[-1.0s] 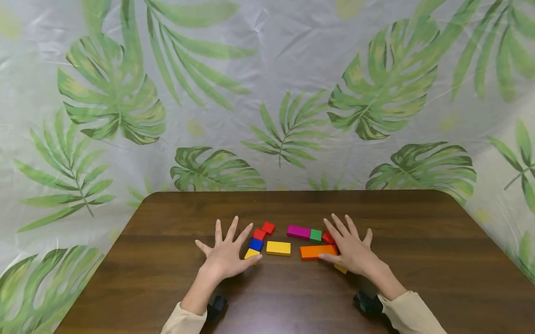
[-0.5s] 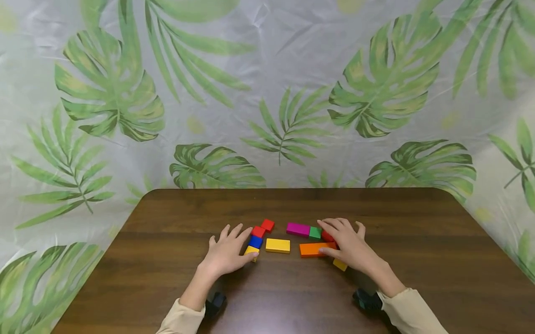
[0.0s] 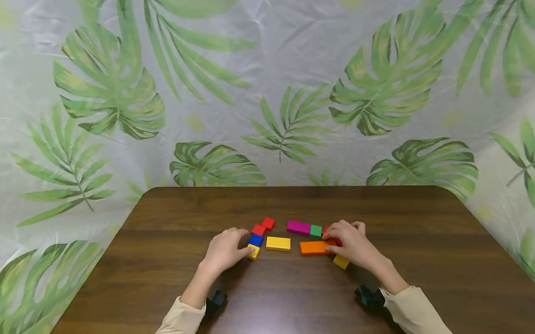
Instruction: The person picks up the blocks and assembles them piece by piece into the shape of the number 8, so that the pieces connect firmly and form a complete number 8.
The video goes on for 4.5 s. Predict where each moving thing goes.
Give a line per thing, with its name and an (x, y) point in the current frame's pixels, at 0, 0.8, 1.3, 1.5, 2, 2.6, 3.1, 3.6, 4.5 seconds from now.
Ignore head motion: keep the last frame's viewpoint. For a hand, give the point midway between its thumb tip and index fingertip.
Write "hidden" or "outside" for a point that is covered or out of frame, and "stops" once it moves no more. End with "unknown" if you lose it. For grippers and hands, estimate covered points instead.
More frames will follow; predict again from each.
long orange block: (318, 248) (318, 248) (316, 250) (314, 252) (310, 256) (303, 269) (297, 280) (292, 288) (284, 297)
yellow square block: (253, 251) (252, 252) (252, 251) (253, 251) (253, 252) (254, 256) (258, 259) (263, 265) (262, 275)
left hand: (255, 242) (255, 256) (255, 256) (255, 255) (256, 254) (257, 257) (262, 258) (267, 264) (264, 275)
right hand: (327, 244) (330, 247) (326, 248) (324, 250) (321, 255) (315, 268) (309, 279) (302, 288) (296, 298)

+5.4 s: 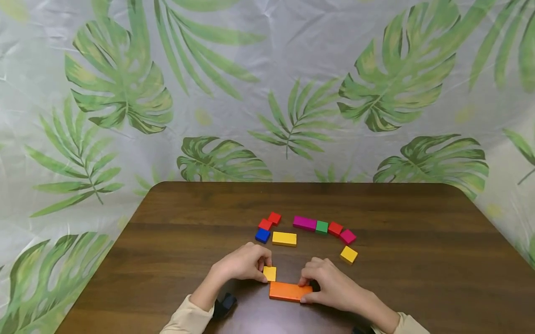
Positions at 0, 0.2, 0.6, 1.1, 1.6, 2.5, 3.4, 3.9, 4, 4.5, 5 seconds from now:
blue square block: (262, 236) (262, 236) (262, 236) (262, 236) (262, 236) (263, 235) (266, 253) (270, 257) stops
left hand: (271, 274) (271, 274) (271, 274) (271, 274) (265, 253) (266, 233) (269, 250) (272, 254) stops

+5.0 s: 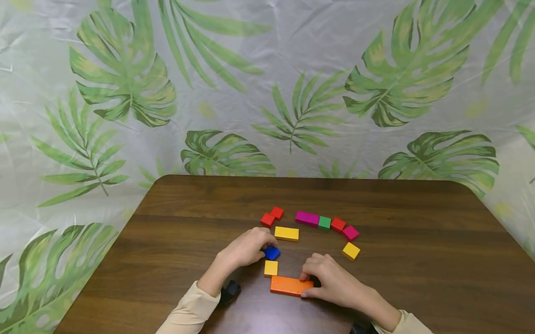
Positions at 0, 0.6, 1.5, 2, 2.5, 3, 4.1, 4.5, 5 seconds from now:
left hand: (275, 249) (277, 249) (276, 249) (276, 249) (274, 244) (274, 247) (274, 258) (275, 276) (276, 279)

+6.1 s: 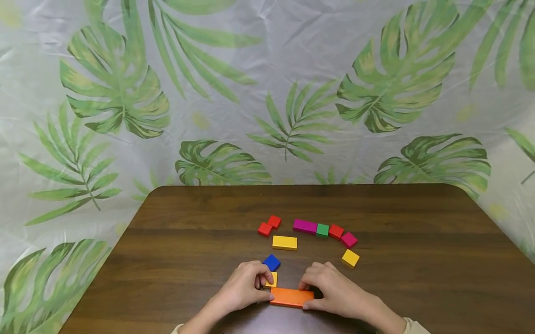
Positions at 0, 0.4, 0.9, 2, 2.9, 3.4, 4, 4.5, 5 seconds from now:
yellow square block: (350, 259) (350, 258) (350, 257) (320, 275) (312, 282) stops
right hand: (304, 298) (332, 266) (353, 257) (323, 274) (316, 280) (316, 281) (344, 244) (354, 238) (346, 240)

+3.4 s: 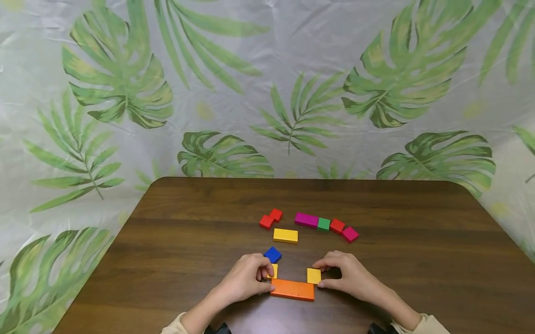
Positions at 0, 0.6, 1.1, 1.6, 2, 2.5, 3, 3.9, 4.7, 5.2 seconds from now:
pink square block: (350, 234) (350, 234) (351, 234) (345, 237) (338, 243) (321, 250) (313, 255) (312, 258) stops
right hand: (317, 275) (345, 239) (355, 233) (347, 235) (340, 240) (321, 247) (315, 254) (314, 257) (316, 256) (303, 234)

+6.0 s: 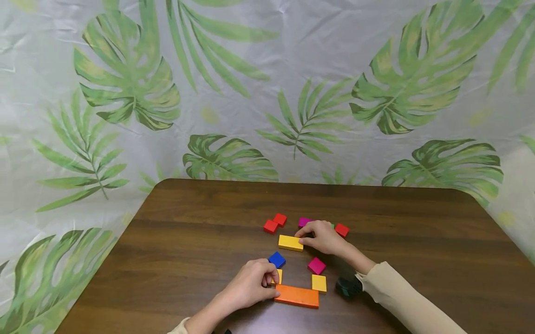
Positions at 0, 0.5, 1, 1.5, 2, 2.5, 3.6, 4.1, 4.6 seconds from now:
yellow rectangular block: (291, 243) (294, 249) (296, 253) stops
right hand: (300, 238) (302, 244) (304, 248) stops

